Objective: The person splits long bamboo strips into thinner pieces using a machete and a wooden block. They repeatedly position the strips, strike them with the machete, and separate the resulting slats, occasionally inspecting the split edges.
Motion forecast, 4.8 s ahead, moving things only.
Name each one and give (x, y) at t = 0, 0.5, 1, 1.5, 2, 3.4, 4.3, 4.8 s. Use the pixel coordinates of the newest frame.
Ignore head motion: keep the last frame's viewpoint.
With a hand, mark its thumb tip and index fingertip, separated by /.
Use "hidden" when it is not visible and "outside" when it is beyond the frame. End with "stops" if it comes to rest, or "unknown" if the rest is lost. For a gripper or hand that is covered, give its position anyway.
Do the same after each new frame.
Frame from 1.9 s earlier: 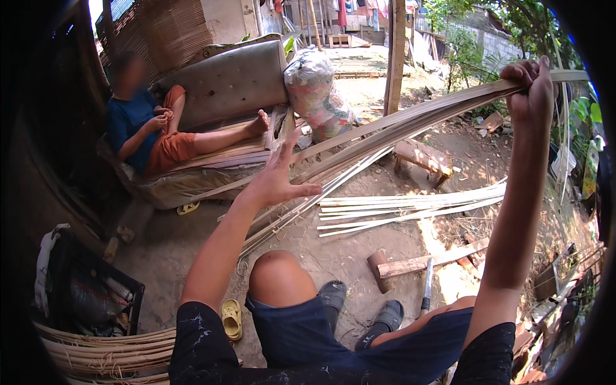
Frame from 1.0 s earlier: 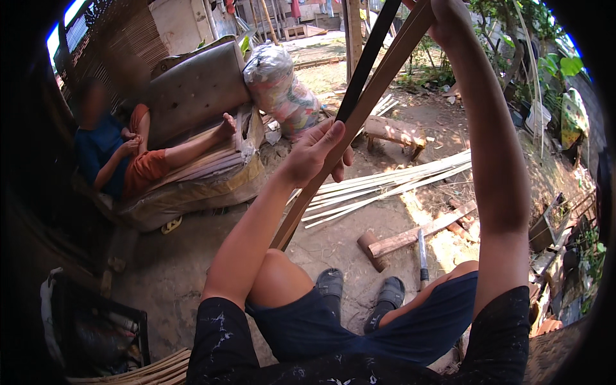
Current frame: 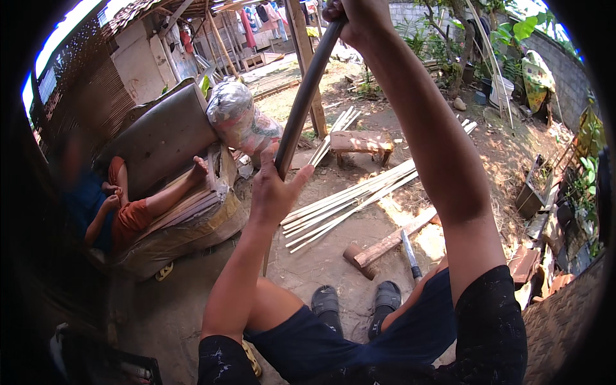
bundle of long dark-skinned bamboo strips: (300, 111) (280, 143) (289, 144) (294, 146) (283, 146) (336, 196) (352, 240) (344, 245)
left hand: (308, 164)/(283, 152) (308, 157)/(281, 163) (294, 163)/(287, 154) (320, 169)/(299, 156) (306, 148)/(302, 162) (290, 270)/(284, 274) (304, 289)/(306, 299) (304, 288)/(307, 301)
right hand: outside outside (291, 155)/(292, 158) (293, 155)/(291, 159) (286, 146)/(280, 151) (377, 128)/(362, 130) (380, 201)/(374, 206) (371, 203)/(366, 214)

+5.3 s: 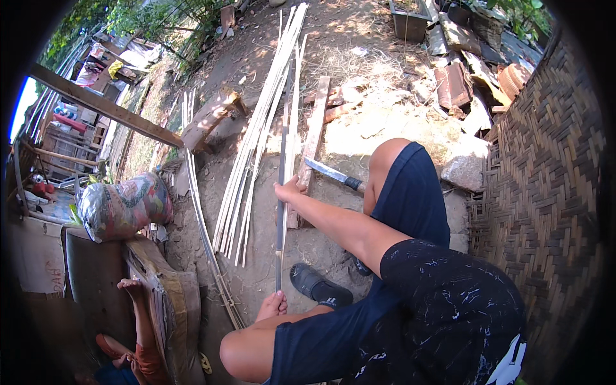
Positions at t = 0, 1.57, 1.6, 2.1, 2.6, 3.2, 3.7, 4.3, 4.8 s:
bundle of long dark-skinned bamboo strips: (281, 226) (244, 223) (245, 222) (244, 224) (237, 233) (235, 223) (239, 230) (236, 229) (230, 224)
left hand: (284, 285)/(289, 294) (230, 289)/(234, 301) (232, 289)/(234, 301) (234, 288)/(229, 298) (224, 290)/(223, 301) (224, 283)/(223, 294) (230, 290)/(229, 301) (230, 285)/(230, 296) (226, 283)/(227, 294)
right hand: (283, 171)/(303, 167) (404, 149)/(400, 146) (403, 146)/(400, 143) (406, 96)/(402, 84) (394, 109)/(396, 105) (417, 144)/(420, 142) (384, 100)/(382, 94) (405, 149)/(404, 146) (398, 167)/(402, 167)

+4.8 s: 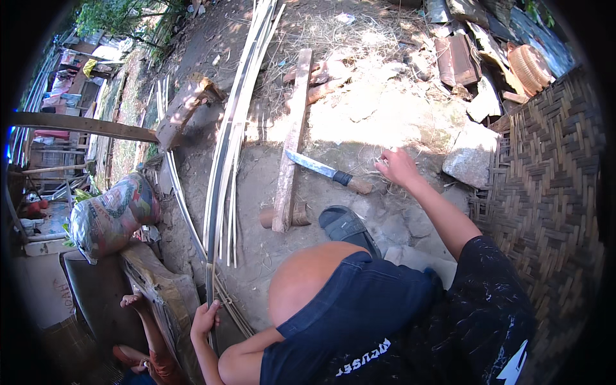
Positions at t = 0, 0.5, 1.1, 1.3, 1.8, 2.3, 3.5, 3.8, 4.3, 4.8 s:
bundle of long dark-skinned bamboo strips: (211, 241) (206, 249) (218, 253) (250, 246) (291, 244) (269, 245) (278, 250) (279, 248) (281, 241) (280, 242)
thin bamboo fibre tie: (377, 168) (377, 168) (377, 168) (377, 163) (424, 67) (259, 245) (265, 280) hidden hidden hidden
left hand: (217, 301)/(220, 310) (213, 316)/(214, 325) (226, 322)/(230, 324) (258, 320)/(263, 322) (295, 308)/(308, 311) (286, 302)/(298, 304) (298, 292)/(294, 281) (300, 287)/(299, 276) stops
right hand: (381, 162)/(386, 160) (394, 136)/(392, 137) (389, 146)/(390, 148) (380, 154)/(388, 155) (439, 66)/(432, 58) (296, 194)/(298, 187) (297, 215)/(299, 211) (306, 149)/(303, 140) (305, 183)/(304, 176) (347, 87)/(343, 84)

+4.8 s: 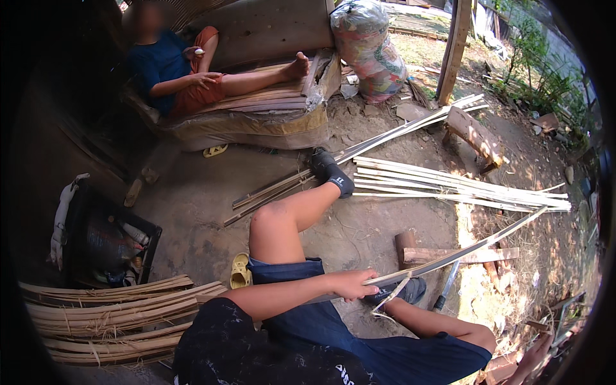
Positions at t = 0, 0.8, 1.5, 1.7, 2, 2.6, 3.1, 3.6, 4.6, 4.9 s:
thin bamboo fibre tie: hidden (366, 289) (368, 287) (387, 295) (401, 296) (382, 286) (373, 290) (373, 294) (379, 291) (394, 308)
left hand: (376, 291)/(375, 283) (374, 291)/(372, 287) (371, 278)/(365, 294) (372, 282)/(364, 295) (376, 285)/(367, 294) (369, 279)/(366, 294) (372, 282)/(366, 297) (372, 280)/(366, 293) (374, 285)/(366, 289) (369, 296)/(365, 294)
right hand: (516, 306)/(515, 301) (381, 294)/(381, 296) (374, 296)/(381, 292) (400, 285)/(396, 293) (451, 280)/(438, 290) (386, 292)/(393, 285) (367, 295)/(376, 281) (373, 305)/(379, 304) (386, 291)/(379, 299) (414, 298)/(411, 295)

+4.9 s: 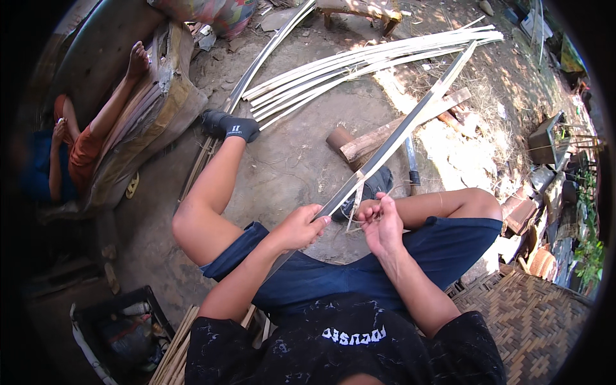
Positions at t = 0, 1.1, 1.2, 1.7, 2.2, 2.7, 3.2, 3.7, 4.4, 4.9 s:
bundle of long dark-skinned bamboo strips: (364, 173) (375, 180) (375, 179) (369, 178) (369, 183) stops
thin bamboo fibre tie: (366, 218) (351, 230) (351, 228) (348, 231) (341, 231) (344, 226) (343, 229) (343, 231) (339, 233) (344, 222)
left hand: (331, 220)/(328, 220) (334, 227)/(338, 218) (335, 225)/(340, 221) (336, 215)/(334, 228) (341, 221)/(336, 231) (342, 217)/(338, 230) (340, 219)/(336, 232) (341, 219)/(338, 231) (339, 216)/(335, 204) (339, 226)/(341, 222)
right hand: (382, 194)/(377, 192) (334, 228)/(334, 213) (337, 226)/(335, 218) (364, 229)/(361, 224) (344, 242)/(352, 230) (349, 227)/(353, 232) (345, 231)/(345, 236) (347, 229)/(347, 234) (341, 230)/(339, 236) (351, 218)/(354, 217)

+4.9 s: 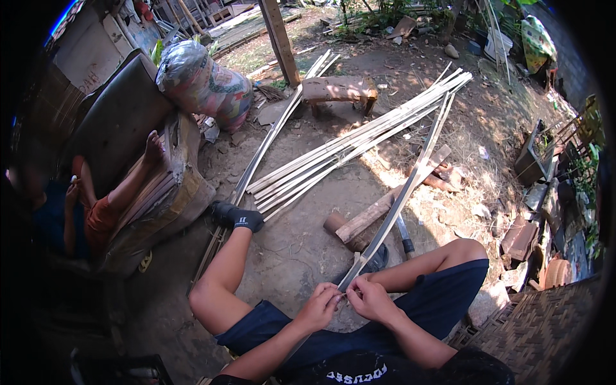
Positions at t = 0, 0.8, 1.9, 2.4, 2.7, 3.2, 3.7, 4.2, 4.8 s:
bundle of long dark-skinned bamboo strips: (364, 258) (365, 260) (371, 260) (375, 257) (377, 255) (375, 255) (378, 256) (376, 257) (366, 260)
left hand: (338, 300)/(341, 296) (341, 306)/(345, 297) (369, 271)/(361, 259) (372, 269)/(361, 257) (374, 267)/(362, 257) (372, 265)/(359, 257) (375, 266)/(361, 257) (371, 263)/(360, 257) (341, 281)/(345, 279)
right hand: (348, 291)/(351, 290) (346, 295)/(342, 293) (358, 292)/(357, 292) (361, 291)/(361, 291) (361, 288)/(362, 289) (359, 290)/(356, 289) (360, 288)/(361, 290) (358, 287)/(359, 287) (356, 281)/(360, 276)

